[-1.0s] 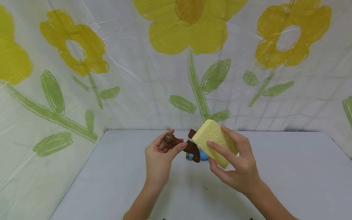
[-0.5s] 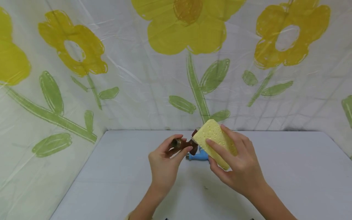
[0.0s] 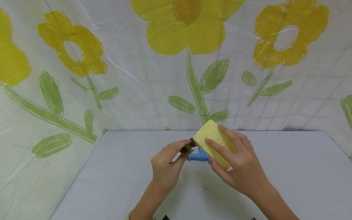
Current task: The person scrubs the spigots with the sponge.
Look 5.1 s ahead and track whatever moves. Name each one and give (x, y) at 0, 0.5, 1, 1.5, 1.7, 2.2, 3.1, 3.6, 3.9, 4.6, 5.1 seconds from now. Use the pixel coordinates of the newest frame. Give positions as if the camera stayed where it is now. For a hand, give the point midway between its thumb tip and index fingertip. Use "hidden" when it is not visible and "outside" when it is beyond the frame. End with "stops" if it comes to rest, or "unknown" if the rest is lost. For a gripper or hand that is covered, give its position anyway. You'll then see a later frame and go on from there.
brown spigot: (188, 147) (187, 148) (185, 152) (187, 154) (187, 152) (185, 151) (186, 148) (189, 154) (188, 151) (192, 158) (190, 154)
yellow sponge: (215, 143) (216, 147) (216, 153) (217, 153) (218, 154) (217, 154) (210, 149) (218, 148) (215, 149) (222, 150) (219, 149)
left hand: (188, 146) (186, 149) (185, 152) (182, 155) (181, 154) (177, 151) (175, 141) (180, 147) (175, 142) (184, 150) (179, 145)
right hand: (207, 150) (210, 153) (209, 158) (212, 154) (214, 150) (215, 145) (207, 156) (216, 145) (213, 149) (218, 146) (216, 152)

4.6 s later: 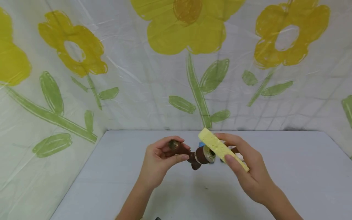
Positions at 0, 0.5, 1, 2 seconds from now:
brown spigot: (192, 158) (190, 154) (190, 156) (187, 148)
yellow sponge: (222, 150) (219, 149) (221, 146) (224, 143)
left hand: (185, 150) (180, 145) (182, 147) (172, 143)
right hand: (218, 146) (216, 152) (217, 146) (222, 139)

